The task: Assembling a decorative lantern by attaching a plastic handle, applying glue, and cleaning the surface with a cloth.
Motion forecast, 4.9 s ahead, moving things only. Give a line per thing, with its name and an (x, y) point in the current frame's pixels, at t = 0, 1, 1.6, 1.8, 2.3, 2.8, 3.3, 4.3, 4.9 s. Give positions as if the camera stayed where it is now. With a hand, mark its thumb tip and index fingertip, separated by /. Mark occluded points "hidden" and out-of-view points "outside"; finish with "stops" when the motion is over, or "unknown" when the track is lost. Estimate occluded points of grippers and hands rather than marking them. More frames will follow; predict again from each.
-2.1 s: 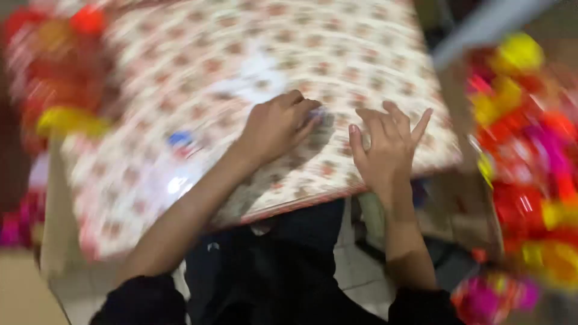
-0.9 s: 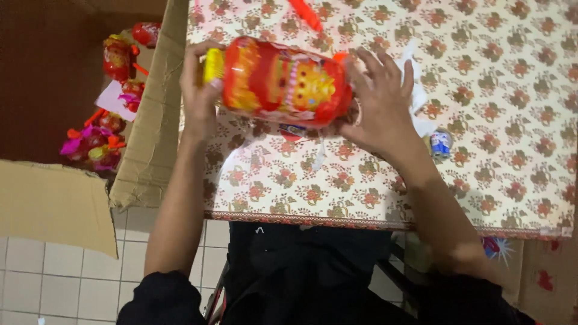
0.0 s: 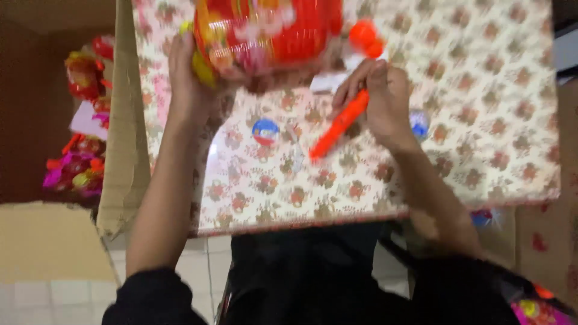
red decorative lantern: (264, 34) (257, 92) stops
orange plastic handle tube: (336, 129) (300, 128) (300, 131) (296, 135) (298, 132) (295, 134) (297, 130) (294, 134) (291, 131)
orange handle cap: (362, 98) (314, 122) (320, 122) (315, 126) (317, 123) (318, 124) (319, 118) (324, 121) (319, 118)
left hand: (189, 37)/(206, 31) (317, 149)/(304, 113) (297, 139)/(299, 124) (297, 143)/(299, 126) (296, 141)/(295, 128) (308, 142)/(297, 122) (300, 134)/(300, 122) (309, 143)/(297, 122) (305, 138)/(297, 115)
right hand: (380, 65)/(348, 94) (320, 104)/(319, 111) (318, 127)/(314, 119) (315, 131)/(315, 115) (321, 125)/(318, 117) (317, 123)/(316, 112) (315, 120)/(311, 101) (322, 121)/(325, 110) (323, 116)/(317, 99)

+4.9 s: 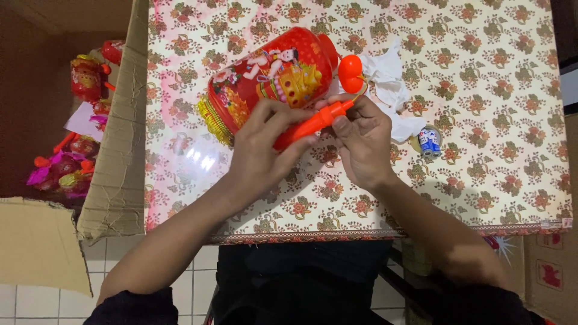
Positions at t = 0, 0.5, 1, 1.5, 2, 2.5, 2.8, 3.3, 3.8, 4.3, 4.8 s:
orange plastic handle tube: (301, 129) (305, 134) (308, 131) (314, 157) (311, 141) (319, 164) (290, 133) (287, 167) (273, 147) (309, 141) (316, 163)
orange handle cap: (338, 109) (339, 114) (340, 106) (331, 140) (323, 165) (321, 163) stops
crumpled white cloth: (388, 87) (388, 87) (388, 87) (388, 87) (388, 87) (388, 87) (372, 95) (374, 80) (378, 90) (383, 76) (368, 69)
left hand: (316, 136)/(309, 112) (325, 153)/(309, 118) (303, 134)/(313, 123) (314, 164)/(323, 144) (307, 148)/(315, 129) (322, 169)/(322, 151) (290, 152)/(286, 119) (302, 160)/(296, 156) (290, 166)/(276, 121) (317, 153)/(321, 128) (323, 166)/(333, 153)
right hand: (338, 114)/(330, 99) (332, 126)/(326, 102) (341, 111)/(333, 93) (330, 159)/(331, 142) (329, 150)/(340, 151) (334, 119)/(343, 127) (360, 105)/(366, 89) (352, 108)/(362, 88) (372, 126)/(389, 78) (403, 88)/(403, 90) (384, 94)/(383, 81)

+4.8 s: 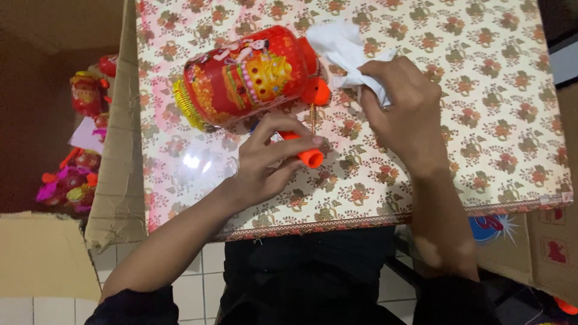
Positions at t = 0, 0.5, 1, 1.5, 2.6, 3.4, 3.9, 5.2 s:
orange plastic handle tube: (303, 152) (297, 147) (292, 138) (303, 137) (300, 137) (296, 142) (314, 160) (273, 148)
crumpled white cloth: (350, 58) (354, 79) (356, 69) stops
blue and white battery: (424, 126) (424, 126) (424, 126) (410, 96) (328, 143) hidden hidden hidden
blue and white battery: (412, 125) (412, 125) (412, 125) (412, 125) (412, 125) (409, 125) (408, 125) (309, 165)
small clear tape roll: (411, 121) (411, 121) (411, 121) (411, 121) (411, 121) (411, 121) (405, 123) (374, 126)
left hand: (311, 154)/(319, 140) (309, 157)/(307, 126) (301, 142)/(305, 117) (307, 144)/(313, 125) (304, 139)/(309, 122) (297, 144)/(302, 128) (319, 165)/(325, 149) (278, 137)/(275, 130)
right hand: (367, 81)/(364, 67) (389, 68)/(384, 50) (404, 148)/(415, 111) (390, 99)/(419, 90) (329, 159)/(345, 154) (359, 153)/(354, 137) (386, 136)/(406, 111) (312, 168)/(322, 193)

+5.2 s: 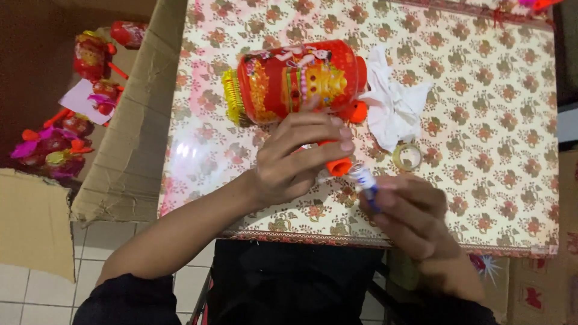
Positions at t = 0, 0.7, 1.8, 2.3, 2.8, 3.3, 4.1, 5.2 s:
orange plastic handle tube: (335, 162) (348, 155) (323, 135) (323, 138) (324, 140) (337, 137) (334, 135) (326, 133)
orange handle cap: (341, 170) (341, 170) (354, 133) (353, 137) (356, 139) (366, 135) (369, 138) (373, 140)
blue and white battery: (366, 184) (379, 163) (356, 127) hidden hidden hidden hidden hidden
left hand: (338, 151)/(346, 145) (343, 147)/(361, 137) (331, 147)/(340, 119) (325, 149)/(333, 133) (333, 154)/(330, 123) (333, 147)/(345, 130) (330, 131)/(328, 130) (328, 123)/(330, 101)
right hand: (359, 186)/(378, 214) (358, 184)/(381, 179) (347, 148)/(353, 122) (350, 144)/(351, 133) (349, 146)/(352, 134) (359, 140)/(362, 124) (358, 145)/(365, 131) (362, 148)/(368, 134)

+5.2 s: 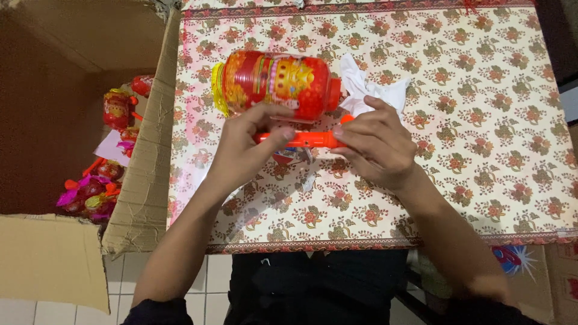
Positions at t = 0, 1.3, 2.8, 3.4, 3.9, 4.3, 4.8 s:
orange plastic handle tube: (294, 140) (306, 138) (306, 135) (309, 135) (311, 141) (319, 145) (316, 144)
orange handle cap: (335, 140) (349, 135) (344, 136) stops
left hand: (293, 131)/(294, 112) (297, 138)/(303, 105) (301, 139)/(306, 124) (301, 137)/(302, 128) (314, 151)/(310, 125) (311, 144)/(318, 134) (317, 152)/(313, 137)
right hand: (329, 149)/(331, 135) (337, 142)/(342, 126) (335, 145)/(341, 126) (336, 145)/(341, 126) (337, 145)/(339, 126) (352, 131)/(353, 144) (336, 143)/(340, 135)

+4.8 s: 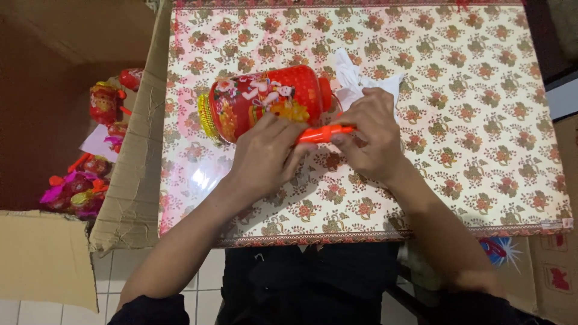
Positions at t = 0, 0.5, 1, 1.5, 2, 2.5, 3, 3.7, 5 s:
red decorative lantern: (265, 101) (265, 101) (265, 101) (252, 113) (252, 115) (367, 104) (345, 132) (365, 127) (368, 124)
orange plastic handle tube: (311, 136) (309, 141) (309, 118) (284, 121) (297, 143) (279, 117) (282, 123) stops
orange handle cap: (337, 132) (337, 132) (333, 101) (298, 93) (311, 104) (292, 71) (299, 83) (295, 87) (295, 87)
left hand: (312, 144)/(308, 129) (316, 155)/(308, 133) (294, 131)/(308, 115) (270, 129)/(290, 105) (286, 144)/(313, 118) (276, 113)/(293, 97) (280, 125)/(294, 113) (284, 116)/(299, 127) (281, 122)/(289, 142)
right hand: (331, 136)/(335, 129) (328, 144)/(332, 123) (372, 95)/(358, 80) (309, 171)/(322, 89) (297, 160)/(305, 126) (401, 94)/(404, 52) (397, 90)/(369, 67) (414, 91)/(386, 60) (413, 88)/(384, 61)

